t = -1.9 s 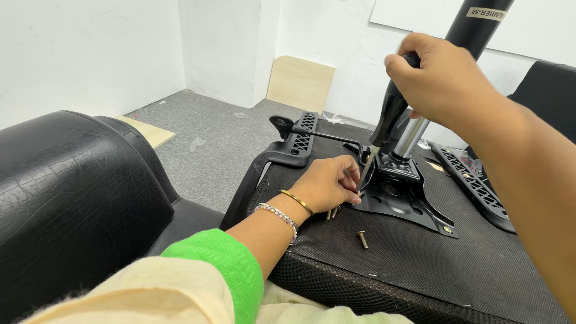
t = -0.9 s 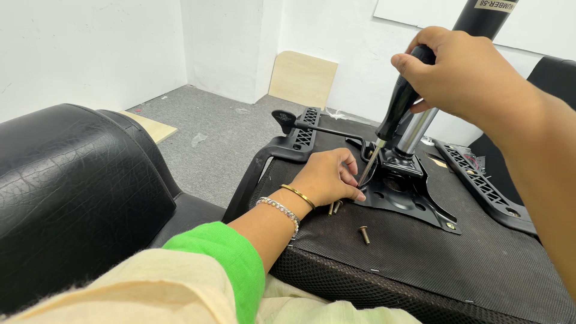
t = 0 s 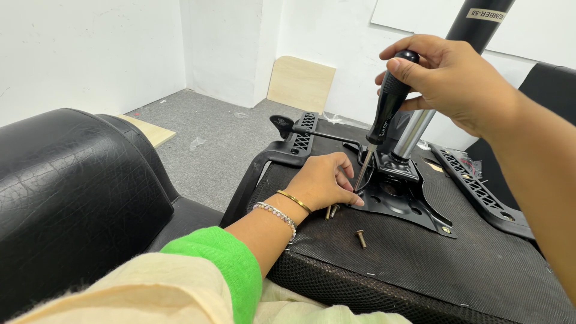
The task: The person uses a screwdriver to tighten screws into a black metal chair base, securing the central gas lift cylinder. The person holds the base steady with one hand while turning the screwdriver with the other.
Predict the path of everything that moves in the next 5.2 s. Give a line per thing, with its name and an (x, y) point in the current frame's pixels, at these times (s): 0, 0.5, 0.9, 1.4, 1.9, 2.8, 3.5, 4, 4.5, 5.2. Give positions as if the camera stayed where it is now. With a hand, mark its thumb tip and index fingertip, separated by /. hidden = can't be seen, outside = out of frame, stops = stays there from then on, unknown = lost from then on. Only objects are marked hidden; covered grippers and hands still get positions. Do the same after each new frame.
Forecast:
black-handled screwdriver: (383, 120) (386, 123) (381, 122) (383, 122) (386, 122) (376, 118) (385, 119) (395, 124) (381, 121) (382, 119)
left hand: (358, 205)/(347, 179) (355, 202)/(347, 184) (356, 204)/(348, 180) (356, 207)/(347, 182) (354, 202)/(355, 184) (353, 204)/(354, 179) (358, 204)/(348, 179) (350, 202)/(355, 183) (362, 186)/(353, 187) (363, 185)/(354, 182)
right hand: (393, 63)/(383, 59) (378, 73)/(397, 81) (395, 65)/(380, 58) (385, 75)/(382, 71) (390, 84)/(404, 74) (370, 78)/(379, 73) (402, 63)/(383, 49) (401, 74)/(427, 81) (400, 62)/(379, 57) (392, 55)/(372, 50)

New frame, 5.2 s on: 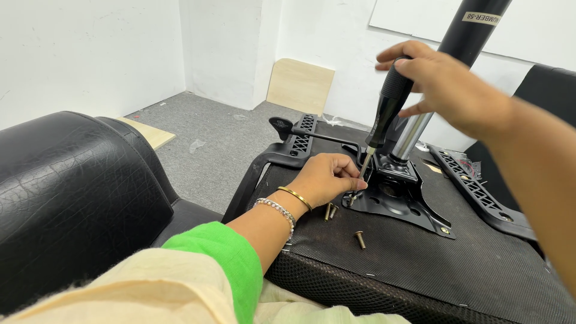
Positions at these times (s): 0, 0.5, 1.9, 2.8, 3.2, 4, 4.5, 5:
right hand: (393, 58)/(373, 53) (382, 80)/(405, 78) (400, 88)/(385, 64) (396, 73)/(376, 57) (390, 78)/(395, 65) (411, 79)/(398, 66) (381, 79)/(406, 78) (402, 80)/(401, 63)

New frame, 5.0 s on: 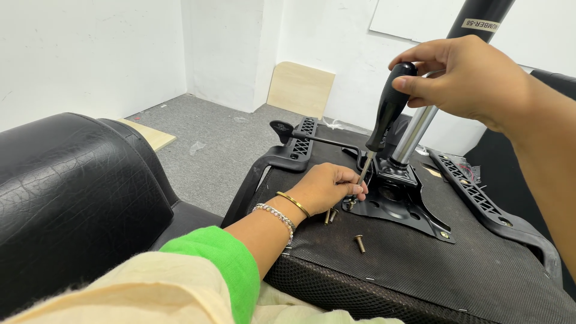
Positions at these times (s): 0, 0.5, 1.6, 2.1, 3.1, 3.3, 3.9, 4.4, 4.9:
black-handled screwdriver: (383, 127) (385, 128) (382, 131) (378, 128) (387, 129) (394, 131) (391, 131) (384, 131) (390, 133)
right hand: (402, 85)/(401, 68) (387, 80)/(425, 72) (384, 81)/(424, 80) (401, 87)/(388, 64) (420, 81)/(410, 67) (424, 84)/(432, 80) (410, 64)/(428, 74) (412, 84)/(412, 67) (389, 75)/(442, 82)

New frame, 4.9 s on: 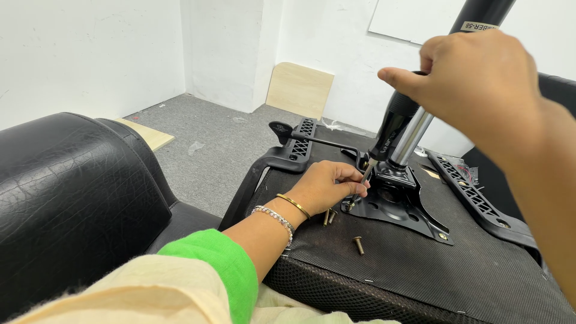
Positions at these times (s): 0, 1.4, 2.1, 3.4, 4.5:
left hand: (360, 189)/(364, 187) (359, 187)/(359, 194) (361, 192)/(363, 197) (361, 193)/(362, 200) (361, 191)/(357, 194)
right hand: (388, 77)/(441, 84) (402, 82)/(401, 65) (411, 75)/(439, 78) (420, 83)/(411, 73) (410, 83)/(403, 69)

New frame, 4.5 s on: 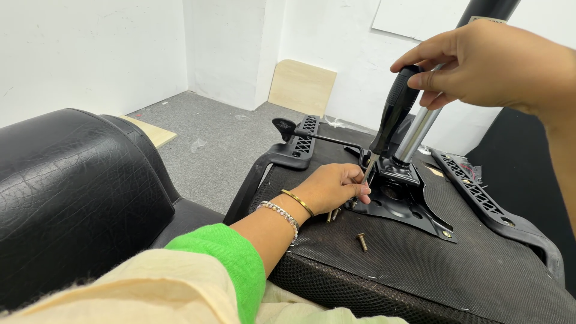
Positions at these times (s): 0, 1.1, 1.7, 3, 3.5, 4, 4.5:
right hand: (415, 82)/(408, 69) (408, 81)/(413, 71) (398, 78)/(441, 95) (427, 78)/(417, 67) (409, 82)/(446, 83) (409, 78)/(451, 99) (420, 77)/(437, 82)

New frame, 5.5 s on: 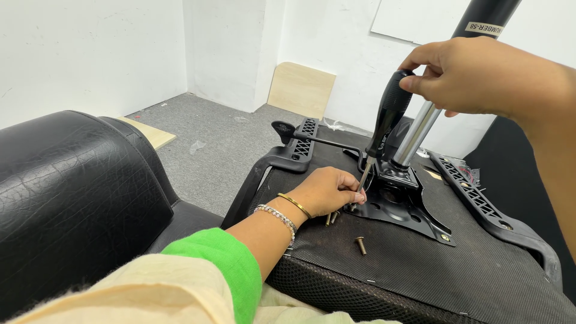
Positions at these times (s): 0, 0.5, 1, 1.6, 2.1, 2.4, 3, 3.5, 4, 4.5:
right hand: (411, 86)/(415, 75) (402, 84)/(437, 93) (421, 81)/(419, 71) (404, 84)/(436, 81) (418, 84)/(418, 71) (412, 84)/(439, 82) (401, 65)/(410, 70) (399, 82)/(435, 86) (411, 78)/(445, 100) (416, 90)/(419, 76)

